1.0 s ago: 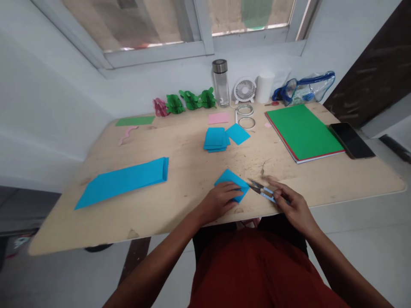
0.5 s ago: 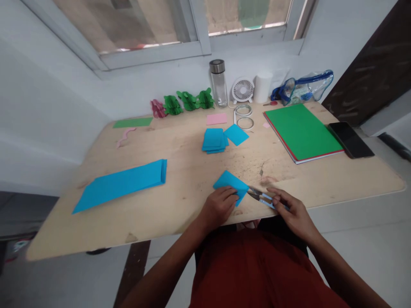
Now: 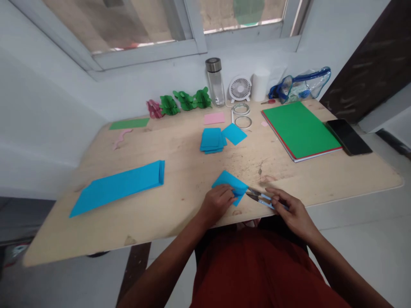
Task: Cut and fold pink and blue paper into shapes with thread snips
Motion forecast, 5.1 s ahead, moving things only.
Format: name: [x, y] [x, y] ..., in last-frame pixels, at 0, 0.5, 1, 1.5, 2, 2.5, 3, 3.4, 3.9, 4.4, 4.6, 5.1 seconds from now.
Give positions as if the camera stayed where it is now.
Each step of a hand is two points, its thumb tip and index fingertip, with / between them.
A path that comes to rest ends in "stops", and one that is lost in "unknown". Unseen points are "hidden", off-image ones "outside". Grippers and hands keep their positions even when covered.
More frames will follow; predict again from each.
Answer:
small folded blue paper: [231, 187] [232, 187] [232, 187] [232, 187] [232, 187] [231, 186] [232, 186] [230, 185] [228, 185] [233, 192] [239, 204] [242, 211]
thread snips: [261, 197] [261, 194] [261, 195] [260, 194] [257, 187] [257, 187] [257, 186] [258, 186] [257, 188] [261, 199] [265, 214] [267, 222]
left hand: [237, 198]/[234, 202] [231, 188]/[232, 193] [230, 186]/[229, 191] [229, 183]/[227, 189] [219, 184]/[221, 180] [216, 182]/[225, 176] [240, 204]/[244, 184] [240, 198]/[244, 188] [245, 196]/[242, 179] [247, 207]/[250, 193] [252, 222]/[256, 208] [255, 229]/[250, 205]
right hand: [272, 202]/[265, 192] [273, 198]/[267, 189] [273, 199]/[267, 190] [273, 197]/[266, 187] [266, 191]/[260, 181] [266, 189]/[260, 181] [266, 187]/[259, 180] [268, 189]/[261, 183] [268, 195]/[260, 187] [270, 203]/[263, 194] [266, 218]/[262, 209] [264, 227]/[264, 236]

